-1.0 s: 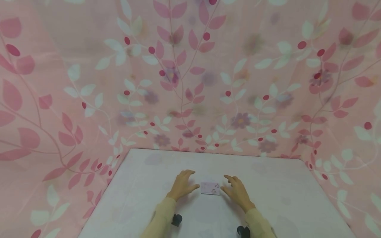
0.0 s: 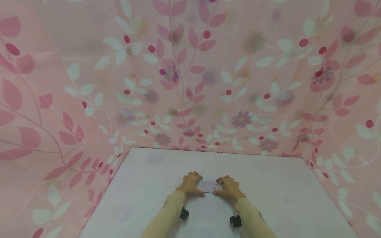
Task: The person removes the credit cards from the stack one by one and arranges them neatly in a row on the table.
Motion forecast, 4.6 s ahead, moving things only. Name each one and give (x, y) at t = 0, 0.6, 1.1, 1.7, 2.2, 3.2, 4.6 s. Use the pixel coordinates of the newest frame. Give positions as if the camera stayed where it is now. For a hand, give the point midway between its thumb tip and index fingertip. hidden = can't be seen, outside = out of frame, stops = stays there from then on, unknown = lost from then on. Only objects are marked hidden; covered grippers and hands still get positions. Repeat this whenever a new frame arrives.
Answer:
pale pink credit card: (211, 187) (211, 187) (212, 186) (208, 185) (200, 187) (173, 190) (162, 198)
left hand: (202, 188) (204, 188) (204, 188) (202, 185) (191, 187) (164, 191) (152, 200)
right hand: (214, 189) (215, 189) (215, 188) (212, 187) (203, 190) (177, 193) (165, 201)

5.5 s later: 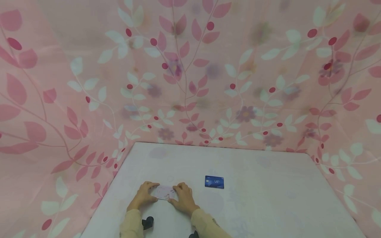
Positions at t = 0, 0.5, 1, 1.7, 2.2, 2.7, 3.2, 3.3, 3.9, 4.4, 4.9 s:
left hand: (156, 194) (156, 195) (156, 195) (163, 187) (180, 182) (193, 178) (201, 176) (202, 176) (205, 177) stops
right hand: (169, 195) (169, 195) (170, 195) (178, 190) (190, 184) (206, 180) (218, 176) (220, 176) (223, 179) (221, 181) (220, 182)

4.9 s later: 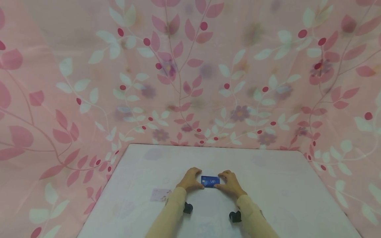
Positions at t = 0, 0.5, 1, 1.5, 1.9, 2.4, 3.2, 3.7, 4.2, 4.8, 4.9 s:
blue VIP credit card: (210, 182) (211, 182) (211, 182) (211, 182) (211, 181) (211, 182) (210, 182) (207, 183) (203, 186) (200, 191) (199, 191)
left hand: (202, 181) (204, 183) (204, 183) (204, 184) (204, 183) (203, 183) (202, 183) (199, 184) (196, 187) (192, 192) (191, 192)
right hand: (216, 182) (216, 183) (215, 184) (215, 184) (215, 183) (215, 184) (213, 184) (210, 185) (208, 189) (204, 193) (204, 194)

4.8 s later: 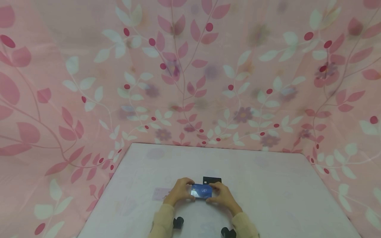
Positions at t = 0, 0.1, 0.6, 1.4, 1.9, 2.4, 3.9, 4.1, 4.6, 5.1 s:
blue VIP credit card: (202, 191) (201, 192) (198, 193) (191, 195) (190, 197) stops
left hand: (194, 192) (193, 193) (189, 195) (182, 197) (181, 199) (179, 199) (181, 200) (181, 200) (179, 200) (178, 200)
right hand: (206, 194) (206, 194) (203, 197) (196, 198) (195, 200) stops

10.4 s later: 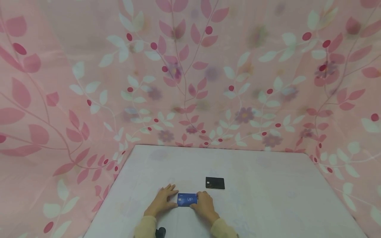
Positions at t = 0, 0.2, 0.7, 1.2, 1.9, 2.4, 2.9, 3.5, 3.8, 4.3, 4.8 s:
left hand: (176, 200) (176, 199) (177, 199) (175, 200) (176, 199) (176, 199) (182, 189) (196, 182) (201, 179) (207, 179) (209, 183)
right hand: (192, 203) (192, 202) (192, 202) (191, 203) (192, 201) (192, 201) (201, 191) (213, 184) (219, 181) (223, 180) (220, 184)

